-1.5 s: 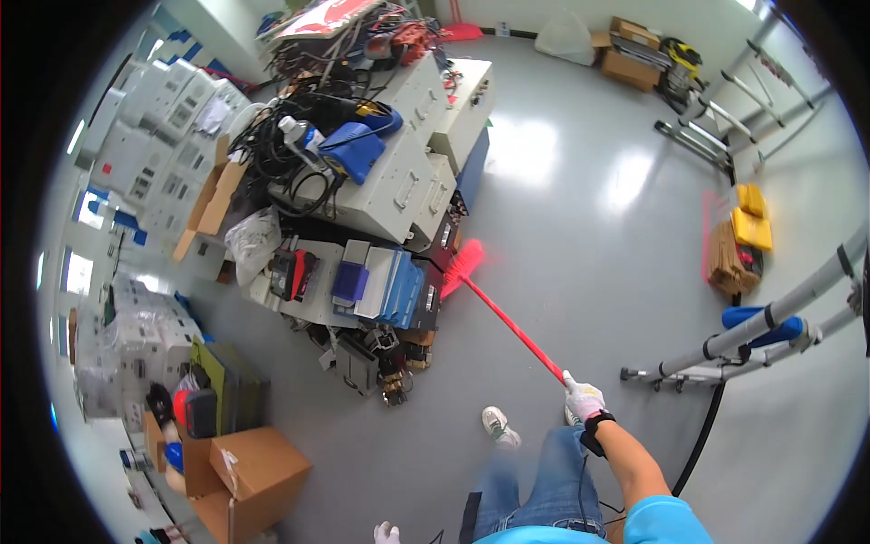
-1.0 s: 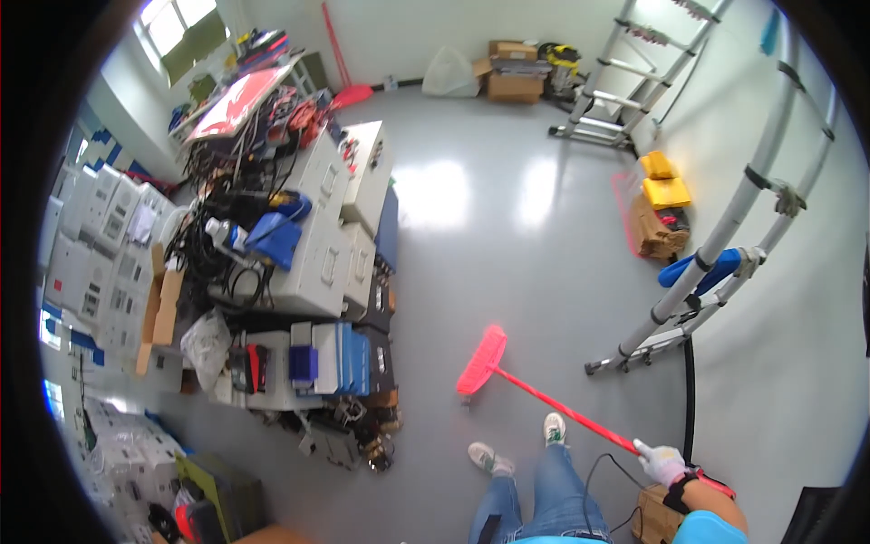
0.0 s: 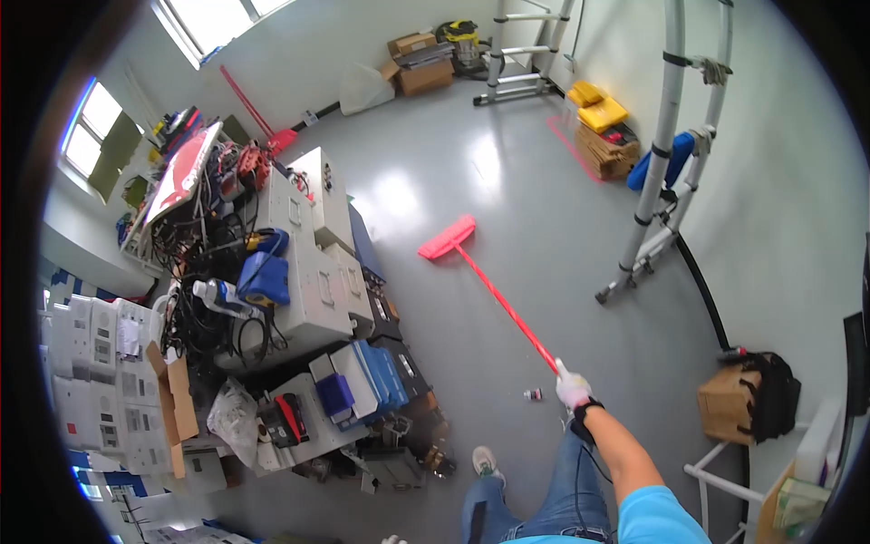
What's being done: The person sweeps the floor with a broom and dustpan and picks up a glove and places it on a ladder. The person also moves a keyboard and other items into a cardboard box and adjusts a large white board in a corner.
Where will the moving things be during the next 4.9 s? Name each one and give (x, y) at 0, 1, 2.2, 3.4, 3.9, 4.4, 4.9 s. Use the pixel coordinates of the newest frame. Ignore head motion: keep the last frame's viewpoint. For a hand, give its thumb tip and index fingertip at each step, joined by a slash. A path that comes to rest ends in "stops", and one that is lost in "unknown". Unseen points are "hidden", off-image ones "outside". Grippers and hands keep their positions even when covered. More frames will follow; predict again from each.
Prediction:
red broom: (495, 292) (600, 519) (543, 471) (581, 463) outside (634, 470) (586, 512)
left hand: (401, 542)/(393, 536) outside outside (377, 528)/(376, 521) (438, 534)/(438, 526) (385, 529)/(385, 518) (388, 497)/(389, 486)
right hand: (557, 379)/(562, 361) outside outside outside/(581, 535) outside outside outside

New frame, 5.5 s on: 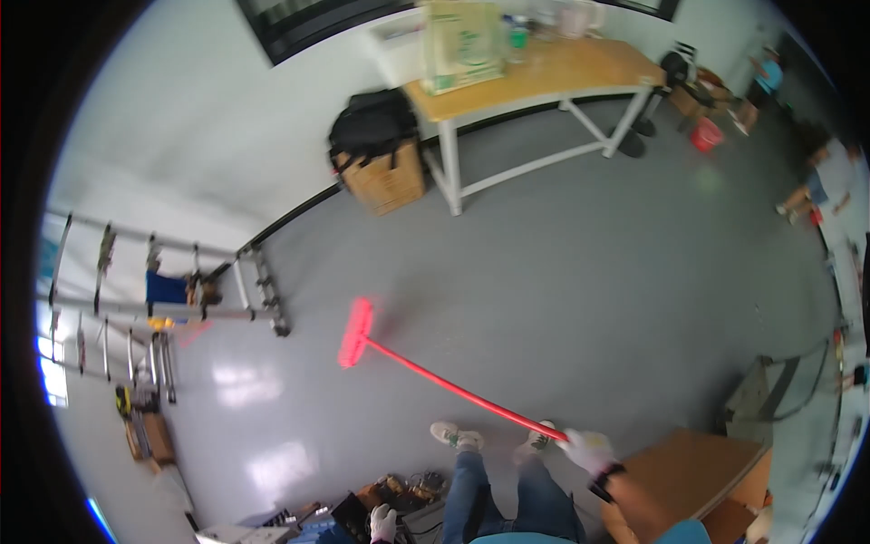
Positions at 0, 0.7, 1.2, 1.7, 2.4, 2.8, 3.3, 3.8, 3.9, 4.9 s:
red broom: (438, 381) (632, 407) (761, 378) (802, 350) (843, 287) (853, 280) hidden hidden hidden (834, 171)
left hand: (391, 510)/(387, 506) (517, 401)/(511, 396) (619, 349)/(610, 345) (726, 289)/(717, 284) (738, 259)/(729, 261) (787, 206)/(782, 202) (775, 206)/(772, 206) (783, 170)/(780, 169) (794, 169)/(791, 168) (798, 167)/(798, 169)
right hand: (560, 443)/(572, 441) (658, 503)/(653, 503) (723, 475)/(717, 477) (781, 403)/(778, 404) (843, 312)/(845, 311) (865, 298)/(866, 297) unknown

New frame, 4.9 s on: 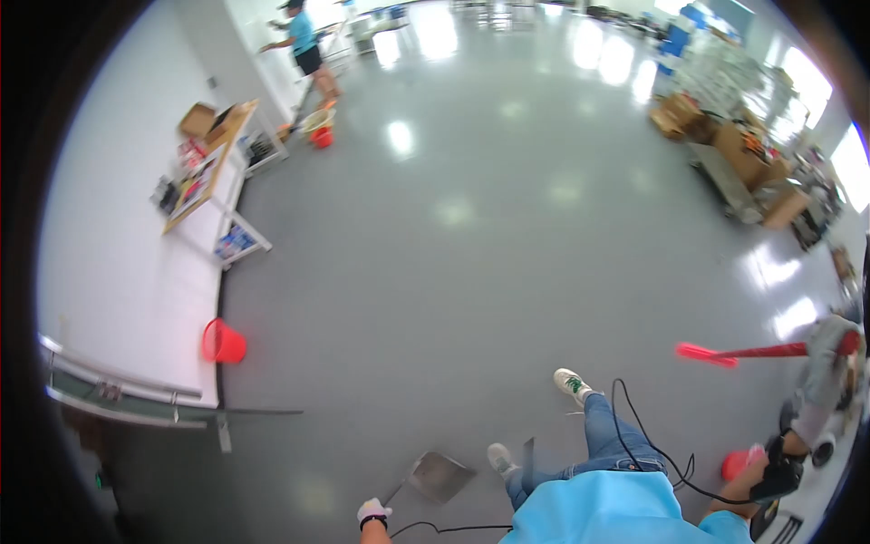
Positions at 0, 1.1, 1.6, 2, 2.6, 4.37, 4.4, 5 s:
red broom: (754, 352) (783, 297) (781, 279) (778, 272) (766, 262) (793, 287) (793, 286) (815, 272)
gray long-handled dustpan: (435, 477) (526, 322) (630, 241) (682, 247) (711, 257) (768, 241) (768, 242) (777, 241)
small plastic bottle: (714, 255) (714, 255) (714, 255) (714, 255) (757, 227) (787, 230) (788, 231) (795, 233)
left hand: (391, 513)/(376, 505) (565, 300)/(561, 304) (623, 208)/(621, 210) (688, 212)/(687, 213) (725, 228)/(725, 228) (779, 214)/(779, 213) (780, 214)/(780, 213) (788, 215)/(788, 214)
right hand: (847, 340)/(841, 318) (772, 334)/(769, 332) (774, 308)/(772, 309) (775, 294)/(773, 298) (777, 283)/(774, 287) (796, 279)/(795, 285) (797, 276)/(796, 283) (814, 277)/(812, 281)

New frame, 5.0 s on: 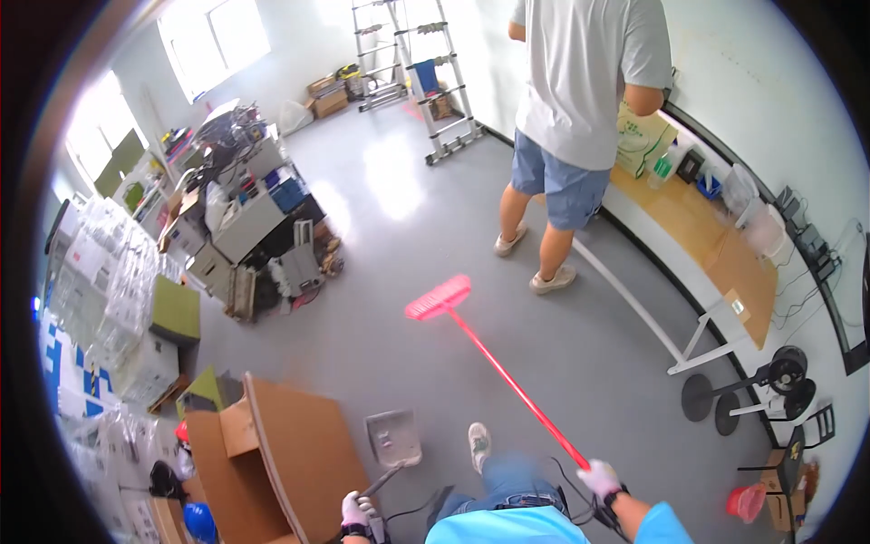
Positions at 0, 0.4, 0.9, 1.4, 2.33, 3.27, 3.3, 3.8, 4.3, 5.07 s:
red broom: (498, 367) (424, 231) (433, 239) (464, 334) (428, 293) (346, 309) (355, 308) (479, 310) (476, 314) (475, 329)
gray long-handled dustpan: (394, 441) (354, 363) (333, 304) (340, 295) (339, 339) (329, 350) (328, 348) (337, 331) (353, 321) (399, 321)
small plastic bottle: (386, 439) (356, 393) (342, 361) (359, 353) (364, 385) (362, 400) (362, 398) (366, 380) (366, 365) (405, 361)
left hand: (356, 491)/(356, 497) (318, 415)/(318, 423) (289, 349)/(290, 353) (308, 338)/(310, 341) (326, 390)/(330, 393) (323, 398)/(327, 401) (322, 397)/(326, 400) (319, 382)/(322, 385) (318, 371)/(321, 372) (341, 345)/(346, 346)
right hand: (579, 471)/(586, 470) (480, 290)/(491, 298) (476, 292)/(484, 306) (524, 473)/(534, 468) (529, 345)/(544, 354) (432, 302)/(446, 302) (445, 303)/(459, 303) (613, 327)/(621, 322) (569, 348)/(568, 333) (527, 417)/(529, 400)

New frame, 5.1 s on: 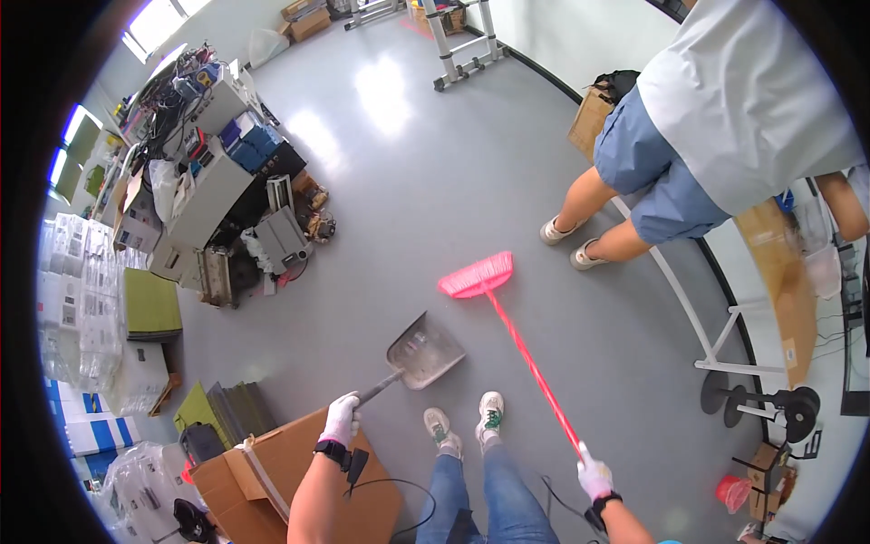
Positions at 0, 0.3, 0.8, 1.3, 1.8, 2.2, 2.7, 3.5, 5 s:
red broom: (519, 347) (530, 352) (472, 388) (479, 355) (446, 407) (503, 378) (452, 406) (429, 366) (421, 416)
gray long-handled dustpan: (424, 352) (424, 347) (417, 345) (408, 344) (399, 360) (399, 364) (393, 368) (371, 375) (373, 387)
small plastic bottle: (416, 341) (415, 339) (410, 335) (398, 332) (387, 351) (387, 356) (381, 365) (359, 371) (360, 388)
left hand: (353, 399)/(358, 394) (354, 381)/(359, 380) (352, 356)/(356, 365) (347, 382)/(353, 378) (345, 381)/(349, 384) (344, 396)/(349, 393) (336, 411)/(342, 404) (335, 434)/(339, 428) (343, 445)/(346, 437)
right hand: (579, 464)/(582, 442) (572, 492)/(581, 471) (515, 513)/(523, 494) (545, 497)/(552, 474) outside/(533, 529) (535, 514)/(547, 493) (537, 543)/(543, 518) (530, 484)/(532, 459) (563, 521)/(558, 498)

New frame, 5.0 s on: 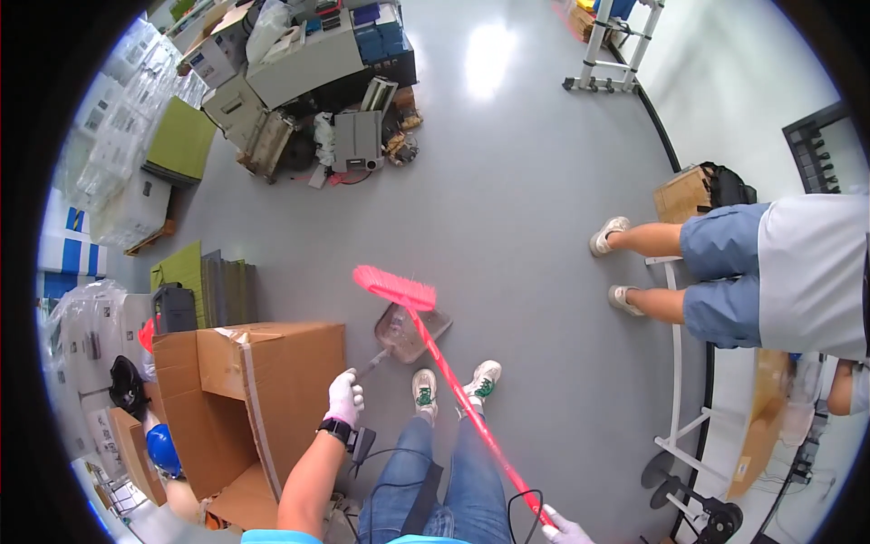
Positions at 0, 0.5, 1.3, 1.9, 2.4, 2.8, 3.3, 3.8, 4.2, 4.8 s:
red broom: (453, 382) (395, 257) (552, 307) (494, 358) (545, 366) (481, 419) (534, 383) (535, 422) (484, 470) (450, 479)
gray long-handled dustpan: (409, 332) (381, 326) (420, 319) (457, 310) (460, 320) (454, 338) (449, 344) (448, 401) (435, 414) (401, 440)
small plastic bottle: (396, 326) (371, 330) (406, 318) (444, 310) (446, 316) (444, 329) (436, 340) (433, 403) (423, 416) (390, 441)
left hand: (351, 377)/(356, 370) (340, 379)/(342, 383) (365, 379)/(369, 375) (402, 334)/(406, 336) (391, 351)/(395, 346) (388, 349)/(393, 345) (368, 377)/(373, 370) (376, 441)/(378, 434) (383, 461)/(385, 451) (371, 473)/(374, 469)
right hand: (549, 527)/(548, 505) (485, 337)/(480, 317) (591, 448)/(599, 426) (521, 492)/(527, 475) (540, 520)/(550, 499) outside/(486, 535) (541, 534)/(552, 513) (543, 532)/(552, 514) outside outside

